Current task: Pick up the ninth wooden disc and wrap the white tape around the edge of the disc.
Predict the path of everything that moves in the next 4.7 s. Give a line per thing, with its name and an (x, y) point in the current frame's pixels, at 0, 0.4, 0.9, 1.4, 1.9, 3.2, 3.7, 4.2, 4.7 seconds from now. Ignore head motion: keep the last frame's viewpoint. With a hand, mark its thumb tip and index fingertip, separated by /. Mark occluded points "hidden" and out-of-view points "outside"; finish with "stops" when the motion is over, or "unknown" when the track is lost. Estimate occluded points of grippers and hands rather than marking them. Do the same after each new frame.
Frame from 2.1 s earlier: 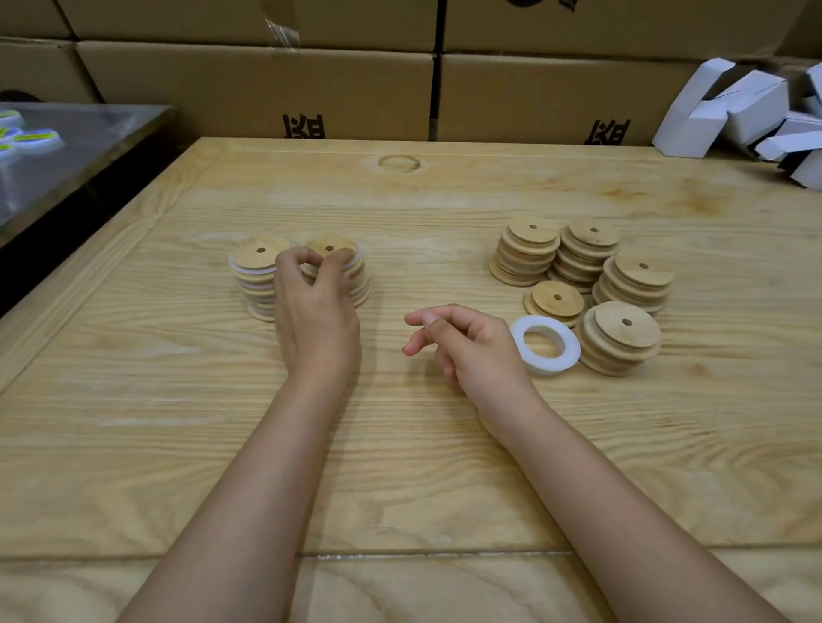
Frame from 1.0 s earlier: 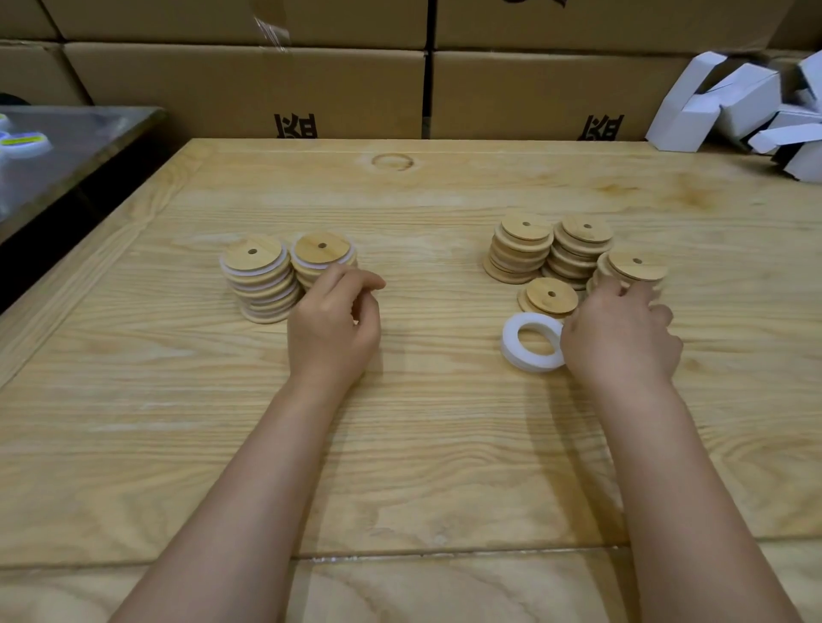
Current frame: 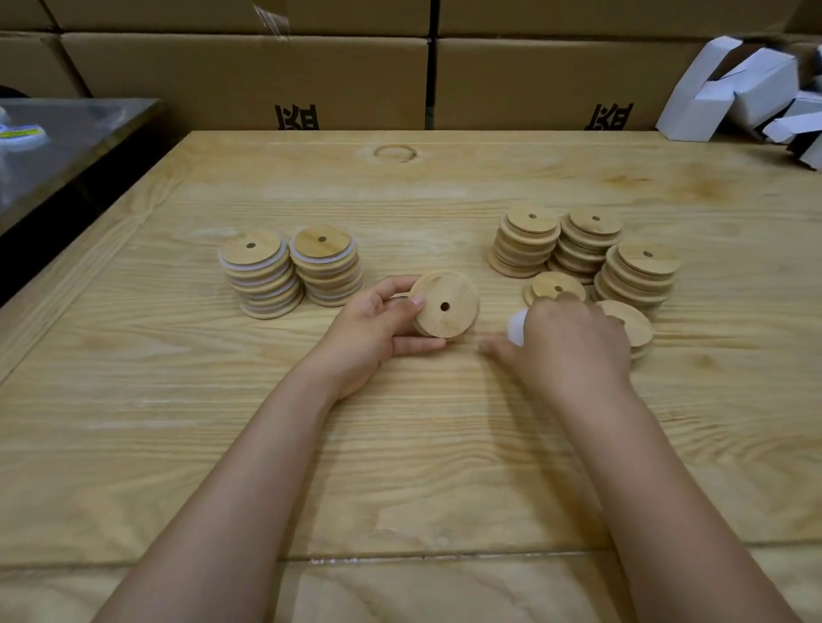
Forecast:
white tape ring: (519, 328) (525, 321) (534, 309) (495, 317) (436, 329) (447, 313) (443, 314) (447, 313) (437, 302)
left hand: (422, 299)/(433, 285) (420, 300)/(433, 285) (421, 301)/(434, 285) (422, 302)/(433, 285) (421, 301)/(420, 282) (420, 296)/(417, 303) (418, 300)/(415, 308) (420, 301)/(413, 302) (419, 305)/(420, 287)
right hand: (482, 329)/(534, 324) (497, 322)/(533, 342) (543, 316)/(556, 341) (545, 289)/(559, 314) (463, 302)/(466, 306) (471, 285)/(470, 292) (469, 287)/(470, 295) (475, 292)/(470, 292) (463, 287)/(467, 290)

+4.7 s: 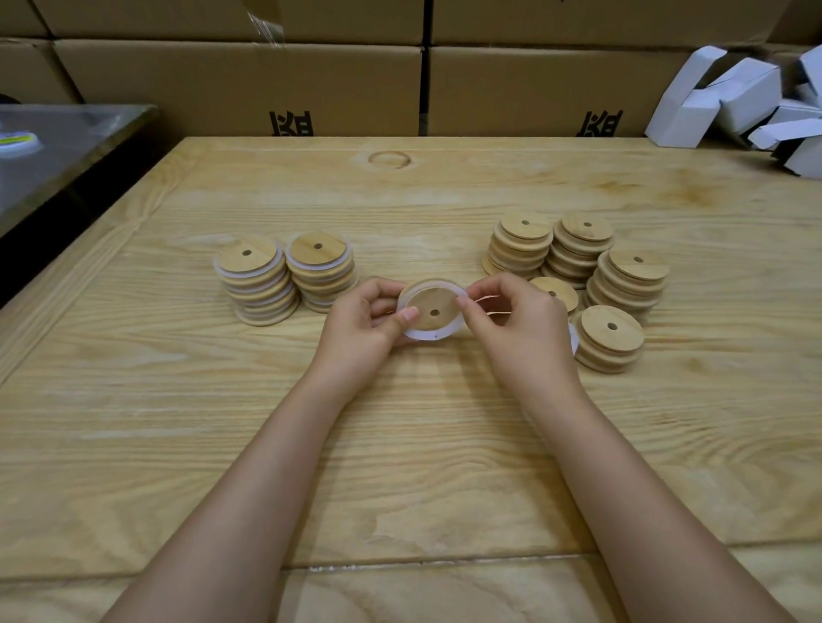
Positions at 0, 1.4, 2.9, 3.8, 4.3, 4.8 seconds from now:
wooden disc with center hole: (433, 310) (427, 311) (422, 299) (423, 304) (423, 302) (412, 295)
white tape ring: (433, 311) (427, 313) (422, 303) (423, 308) (423, 305) (414, 296)
left hand: (415, 311)/(416, 294) (415, 301)/(418, 288) (411, 304)/(412, 286) (416, 312)/(419, 290) (414, 307)/(415, 288) (401, 294)/(406, 278)

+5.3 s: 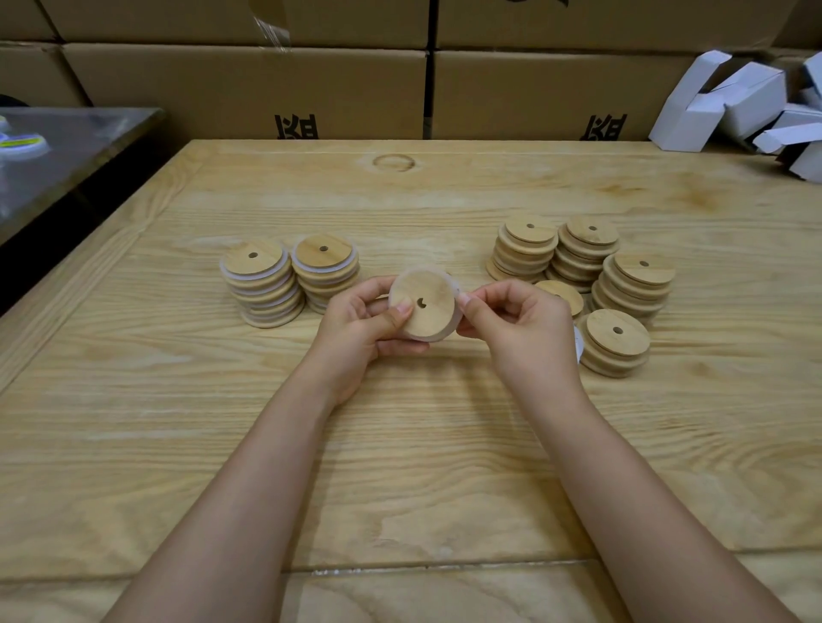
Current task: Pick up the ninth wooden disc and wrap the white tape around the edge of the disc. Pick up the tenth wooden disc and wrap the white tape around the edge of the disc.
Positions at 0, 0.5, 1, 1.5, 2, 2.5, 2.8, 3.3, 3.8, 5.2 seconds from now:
wooden disc with center hole: (423, 303) (417, 304) (409, 314) (410, 312) (410, 313) (412, 312) (416, 303) (388, 318) (327, 341) (257, 352)
white tape ring: (424, 304) (418, 307) (408, 321) (408, 320) (406, 320) (409, 318) (417, 307) (387, 319) (329, 344) (257, 355)
left hand: (413, 303)/(422, 285) (405, 291)/(419, 281) (404, 293)/(422, 295) (403, 291)/(421, 294) (402, 293)/(420, 292) (400, 292)/(417, 289) (397, 282)/(414, 271) (416, 346)/(387, 281) (359, 360)/(314, 317) (393, 311)/(377, 334)
right hand: (459, 294)/(464, 308) (460, 301)/(455, 296) (454, 309)/(442, 312) (449, 308)/(445, 312) (438, 318)/(433, 322) (449, 313)/(441, 317) (431, 315)/(444, 276) (423, 339)/(428, 314) (415, 349)/(415, 330) (599, 322)/(642, 299)

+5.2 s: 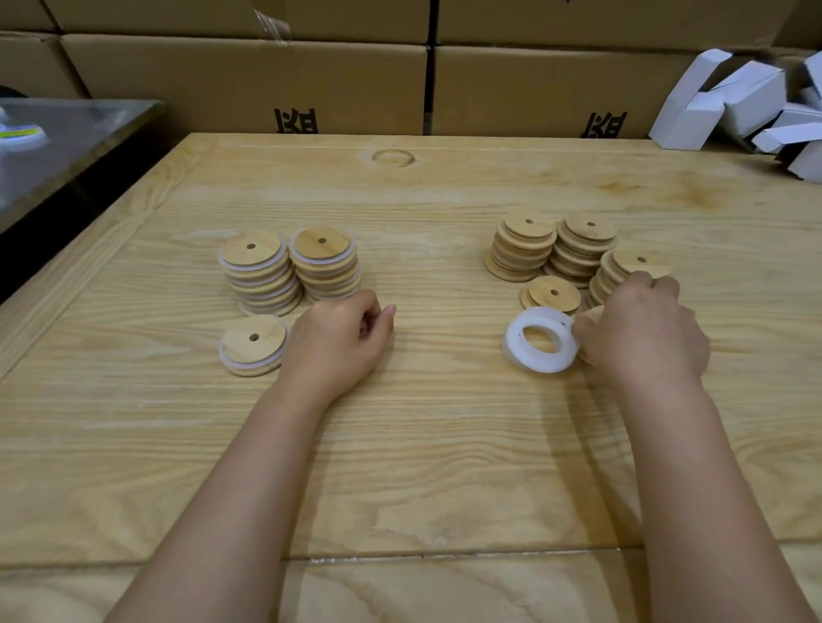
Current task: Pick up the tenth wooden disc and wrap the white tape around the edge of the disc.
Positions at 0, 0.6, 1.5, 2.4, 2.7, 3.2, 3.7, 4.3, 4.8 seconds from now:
wooden disc with center hole: (601, 317) (571, 292) (415, 305) (415, 306) (415, 307) (433, 317) (431, 318) stops
white tape ring: (541, 338) (534, 314) hidden (528, 265) (442, 326) (435, 321) (430, 321) stops
left hand: (392, 304)/(375, 327) (407, 300)/(412, 317) (408, 301)/(420, 289) (403, 296)/(415, 286) (414, 302)/(425, 280) (428, 301)/(414, 296) (411, 296)/(409, 299) (403, 296)/(400, 305) (403, 296)/(400, 303)
right hand: (596, 318)/(640, 295) (574, 293)/(597, 271) (514, 309)/(502, 277) (541, 255)/(539, 256) (440, 296)/(440, 296) (435, 292)/(434, 288) (441, 293)/(444, 288) (453, 287)/(451, 287) (447, 292)/(447, 291)

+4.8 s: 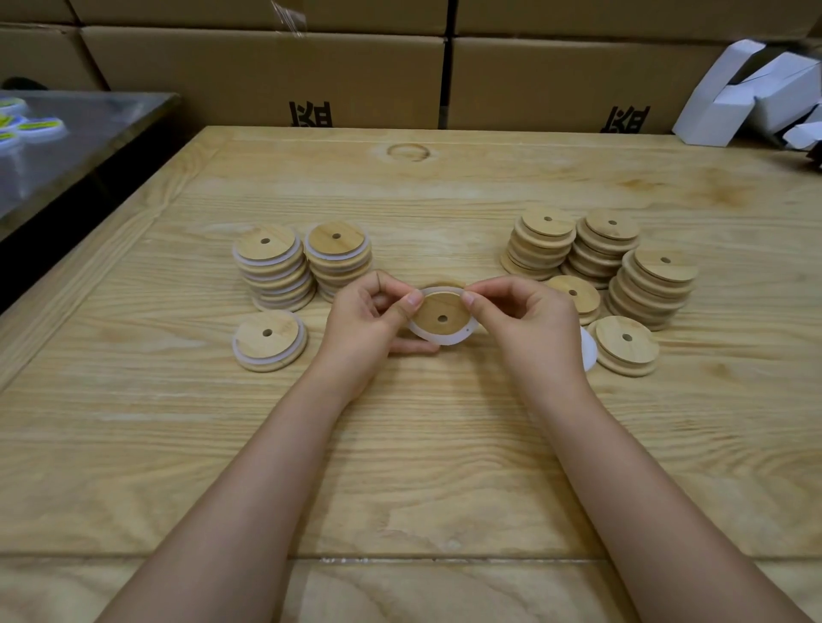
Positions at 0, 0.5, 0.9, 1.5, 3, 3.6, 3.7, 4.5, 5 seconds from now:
wooden disc with center hole: (442, 313) (450, 306) (440, 295) (439, 291) (433, 307) (433, 304) (432, 303) stops
white tape ring: (442, 316) (449, 309) (440, 297) (440, 295) (436, 311) (434, 308) (433, 307) (433, 301) (430, 301)
left hand: (418, 293)/(414, 301) (435, 305)/(435, 280) (423, 299)/(424, 283) (425, 297)/(424, 280) (424, 288)/(428, 277) (424, 296)/(430, 276) (421, 296)/(427, 276) (418, 290)/(419, 275) (411, 285)/(414, 268)

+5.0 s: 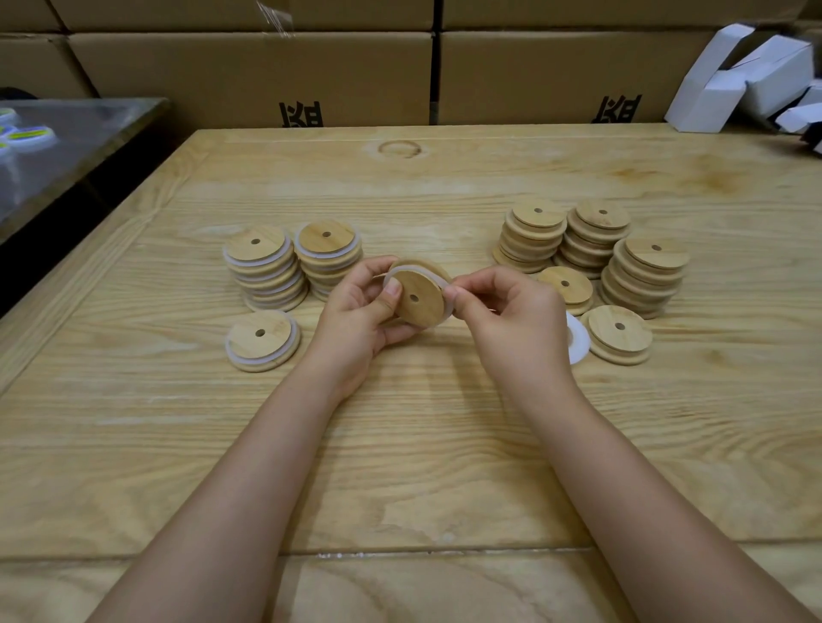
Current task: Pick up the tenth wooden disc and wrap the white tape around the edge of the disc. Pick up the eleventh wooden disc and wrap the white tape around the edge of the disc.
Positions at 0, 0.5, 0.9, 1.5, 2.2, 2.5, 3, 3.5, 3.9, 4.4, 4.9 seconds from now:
wooden disc with center hole: (417, 294) (415, 287) (407, 288) (241, 299) (257, 328) stops
white tape ring: (419, 295) (418, 290) (408, 290) (242, 302) (257, 331) stops
wooden disc with center hole: (619, 333) (619, 333) (619, 333) (619, 333) (619, 333) (619, 333) (619, 333) (596, 330) (512, 287) (442, 313) (439, 315)
white tape ring: (575, 338) (575, 338) (575, 338) (575, 338) (575, 338) (575, 338) (575, 338) (575, 338) (563, 336) (552, 334) (544, 333)
left hand: (401, 281)/(404, 263) (396, 272)/(418, 271) (389, 269)/(395, 265) (219, 264)/(213, 265) (220, 276)/(213, 281) (352, 270)/(344, 287) (393, 302)/(379, 302) (391, 301)/(377, 303) (410, 282)/(417, 296) (418, 296)/(433, 301) (418, 299)/(429, 301)
right hand: (444, 285)/(447, 292) (441, 289)/(433, 254) (439, 290)/(433, 265) (422, 318)/(415, 329) (424, 314)/(419, 323) (550, 263)/(559, 266) (611, 325)/(624, 315) (580, 336)/(650, 289) (490, 306)/(515, 241) (506, 283)/(489, 268) (570, 310)/(543, 286)

